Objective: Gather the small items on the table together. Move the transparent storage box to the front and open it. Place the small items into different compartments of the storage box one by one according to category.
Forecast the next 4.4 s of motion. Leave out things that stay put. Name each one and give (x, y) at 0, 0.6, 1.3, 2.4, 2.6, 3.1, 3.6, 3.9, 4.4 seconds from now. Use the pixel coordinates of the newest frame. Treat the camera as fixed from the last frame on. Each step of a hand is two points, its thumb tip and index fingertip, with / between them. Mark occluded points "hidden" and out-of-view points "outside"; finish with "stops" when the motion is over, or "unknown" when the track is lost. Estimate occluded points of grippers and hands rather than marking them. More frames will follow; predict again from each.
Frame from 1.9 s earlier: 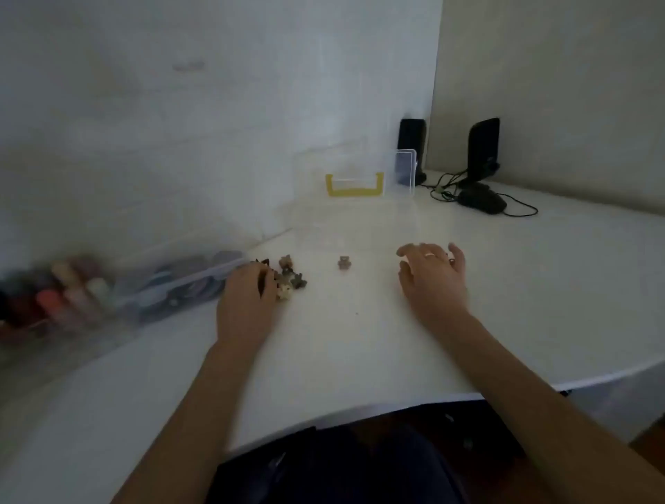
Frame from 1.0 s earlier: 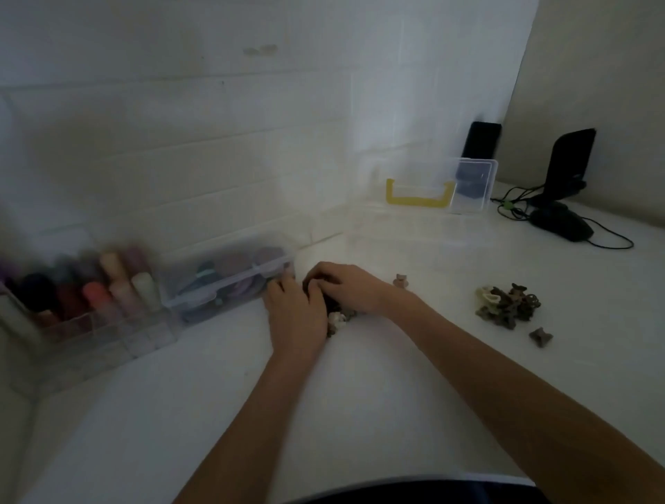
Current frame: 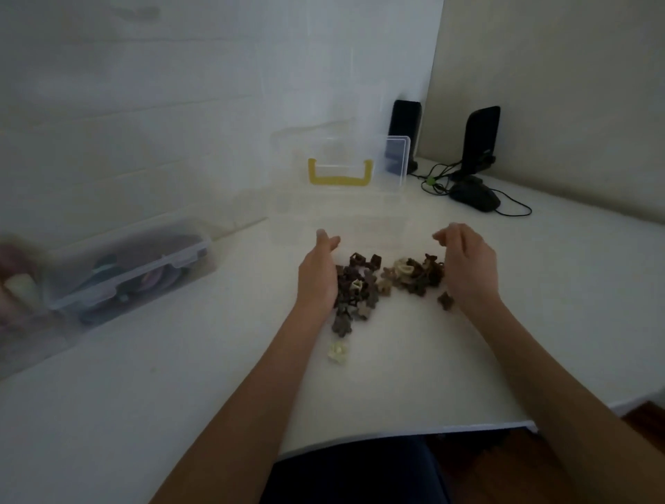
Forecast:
clear storage box with yellow handle: (339, 200) (339, 200) (339, 200) (301, 224) (285, 238) (283, 236) (310, 222) (308, 224) (310, 232)
pile of small hair clips: (356, 291) (383, 293) (412, 293) (396, 308) stops
brown square hair clip: hidden hidden hidden (375, 265) (375, 265) (375, 265) (366, 272) (358, 266) (341, 245)
left hand: (320, 231)/(343, 238) (330, 228)/(364, 235) (382, 230)/(394, 241) (210, 222)/(223, 223) (216, 214)/(230, 230) (200, 212)/(225, 225) (264, 210)/(269, 211) (255, 211)/(263, 208) (250, 217)/(266, 224)
right hand: (454, 224)/(434, 234) (367, 292)/(367, 251) (416, 240)/(407, 243) (363, 228)/(351, 227) (349, 251)/(337, 254) (378, 221)/(374, 215) (360, 267)/(355, 268) (355, 261)/(352, 261) (342, 253)/(337, 240)

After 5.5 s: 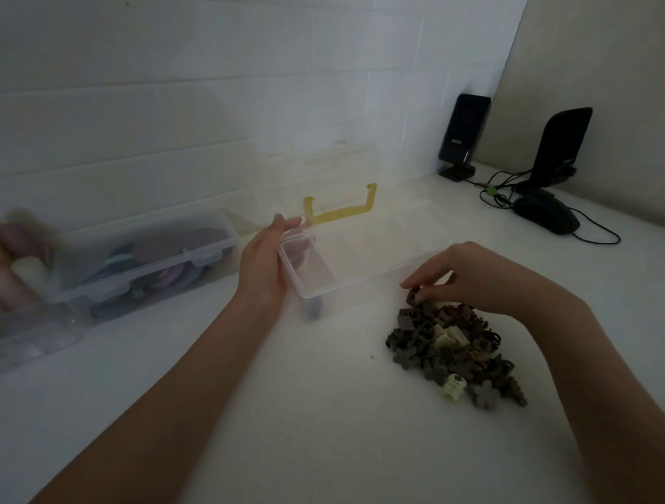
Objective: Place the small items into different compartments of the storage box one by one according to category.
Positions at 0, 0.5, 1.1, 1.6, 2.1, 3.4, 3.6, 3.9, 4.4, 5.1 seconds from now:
clear storage box with yellow handle: (353, 237) (352, 237) (348, 226) (365, 230) (373, 229) (378, 232) (378, 233) (376, 232) (376, 230) (376, 225)
brown square hair clip: (314, 307) (308, 305) (296, 286) (301, 291) (303, 290) (306, 291) (307, 293) (306, 293) (307, 289) (308, 287)
brown square hair clip: (416, 297) (392, 286) (390, 271) (378, 273) (352, 268) (314, 292) (313, 295) (313, 295) (314, 291) (315, 288)
dark brown square hair clip: hidden (406, 321) (406, 321) (406, 321) (406, 321) (406, 321) (406, 321) (381, 299) (357, 269) (327, 270)
left hand: (282, 215)/(301, 224) (281, 213)/(296, 222) (271, 195)/(301, 211) (283, 196)/(308, 218) (295, 200)/(314, 221) (303, 204)/(320, 222) (305, 207)/(328, 232) (305, 207)/(321, 225) (302, 204)/(311, 217) (300, 201)/(307, 210)
right hand: (412, 296)/(397, 287) (400, 287)/(387, 273) (395, 277)/(394, 266) (384, 275)/(382, 263) (360, 269)/(358, 257) (402, 307)/(391, 300) (394, 315)/(391, 312) (378, 288)/(376, 285) (370, 283)/(354, 256) (331, 278)/(314, 257)

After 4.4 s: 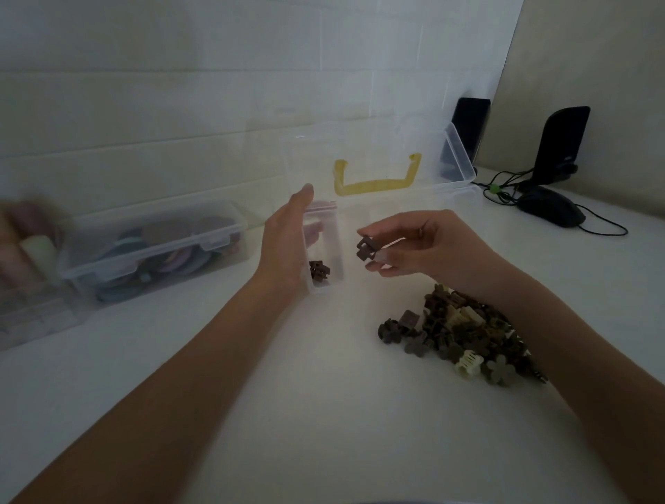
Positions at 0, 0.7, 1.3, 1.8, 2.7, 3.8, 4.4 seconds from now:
dark brown square hair clip: (367, 247) (337, 247) (330, 273) (331, 273) (331, 273) (334, 276) (343, 278)
gray-brown square hair clip: (410, 320) (410, 320) (410, 320) (399, 317) (365, 266) (345, 254) (331, 260)
dark flower hair clip: (390, 331) (390, 331) (390, 331) (383, 326) (365, 312) stops
left hand: (311, 186)/(320, 200) (309, 183)/(315, 198) (308, 185)/(315, 199) (309, 187)/(322, 203) (308, 183)/(315, 198) (313, 189)/(326, 197) (323, 187)/(336, 203)
right hand: (380, 261)/(363, 235) (341, 257)/(323, 235) (361, 256)/(357, 256) (379, 336)/(374, 328) (364, 279)/(347, 246) (349, 256)/(344, 238) (349, 248)/(363, 280)

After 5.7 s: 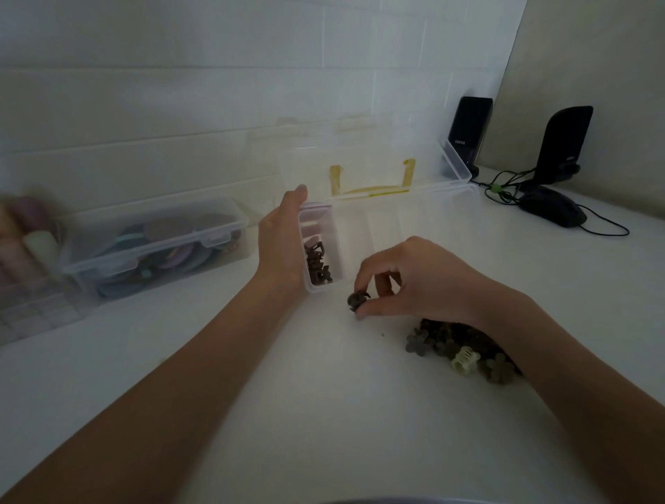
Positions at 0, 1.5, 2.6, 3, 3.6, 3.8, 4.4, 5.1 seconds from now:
clear storage box with yellow handle: (381, 211) (395, 213) (385, 211) stops
gray-brown square hair clip: (315, 253) (328, 261) (323, 257) stops
dark flower hair clip: (357, 301) (379, 241) (350, 267) stops
gray-brown flower hair clip: (418, 342) (418, 342) (387, 291) (363, 250) (358, 265) stops
brown open square hair clip: hidden hidden hidden hidden hidden (428, 303) (429, 302) (378, 279)
right hand: (350, 315)/(353, 298) (365, 242)/(377, 213) (378, 298)/(377, 288) (362, 254)/(358, 242) (366, 249)/(352, 241) (364, 254)/(370, 253) (402, 302)/(407, 290) (377, 293)/(366, 272)

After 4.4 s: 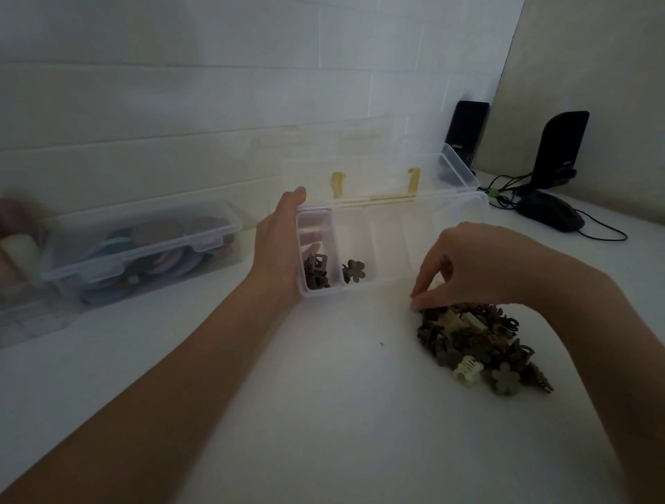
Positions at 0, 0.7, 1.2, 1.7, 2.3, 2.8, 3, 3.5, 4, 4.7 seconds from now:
clear storage box with yellow handle: (384, 213) (384, 213) (385, 213) (389, 213) (379, 216) (361, 215) (363, 213) (379, 215) (386, 216) (386, 217)
gray-brown flower hair clip: (355, 270) (354, 270) (355, 273) (360, 269) (355, 269) (337, 267) (336, 268) (344, 274) stops
brown open square hair clip: (429, 310) (377, 286) (349, 244) (318, 255) (308, 241) (291, 237) (290, 238) (300, 236) (307, 238) (309, 239)
brown flower hair clip: hidden hidden hidden hidden (438, 300) (437, 299) (434, 297) (360, 254) (349, 273) (343, 257)
left hand: (303, 190)/(314, 204) (303, 191)/(313, 205) (307, 189)/(316, 205) (317, 184)/(330, 212) (305, 192)/(315, 216) (293, 189)/(299, 213) (288, 192)/(296, 216) (308, 188)/(313, 213) (311, 190)/(316, 217) (306, 196)/(316, 216)
right hand: (401, 309)/(406, 297) (376, 300)/(364, 279) (345, 254)/(345, 233) (330, 270)/(329, 265) (402, 291)/(420, 292) (420, 297)/(422, 285) (409, 290)/(423, 290) (365, 249)/(359, 244) (363, 262)/(353, 269) (367, 252)/(342, 239)

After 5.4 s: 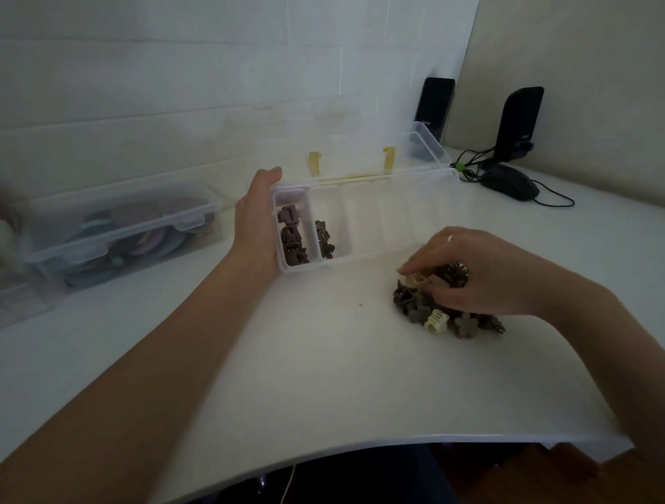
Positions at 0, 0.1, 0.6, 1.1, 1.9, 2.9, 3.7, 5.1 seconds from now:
cream square hair clip: (412, 281) (413, 281) (331, 212) (314, 223) (293, 236) (298, 238) (297, 238) (303, 244)
dark brown flower hair clip: (402, 296) (402, 296) (402, 296) (402, 296) (356, 296) (333, 210) (334, 220) hidden
dark square hair clip: hidden hidden (386, 319) (386, 319) (386, 319) (386, 319) (382, 315) (300, 217)
left hand: (288, 171)/(290, 199) (288, 173)/(292, 193) (291, 173)/(301, 192) (290, 166)/(301, 187) (286, 174)/(301, 191) (299, 167)/(310, 190) (303, 170)/(305, 203) (298, 179)/(311, 196)
right hand: (425, 287)/(393, 275) (420, 288)/(388, 276) (343, 228)/(329, 206) (307, 235)/(305, 239) (351, 304)/(339, 293) (346, 244)/(340, 225) (361, 332)/(368, 299) (314, 237)/(294, 227)

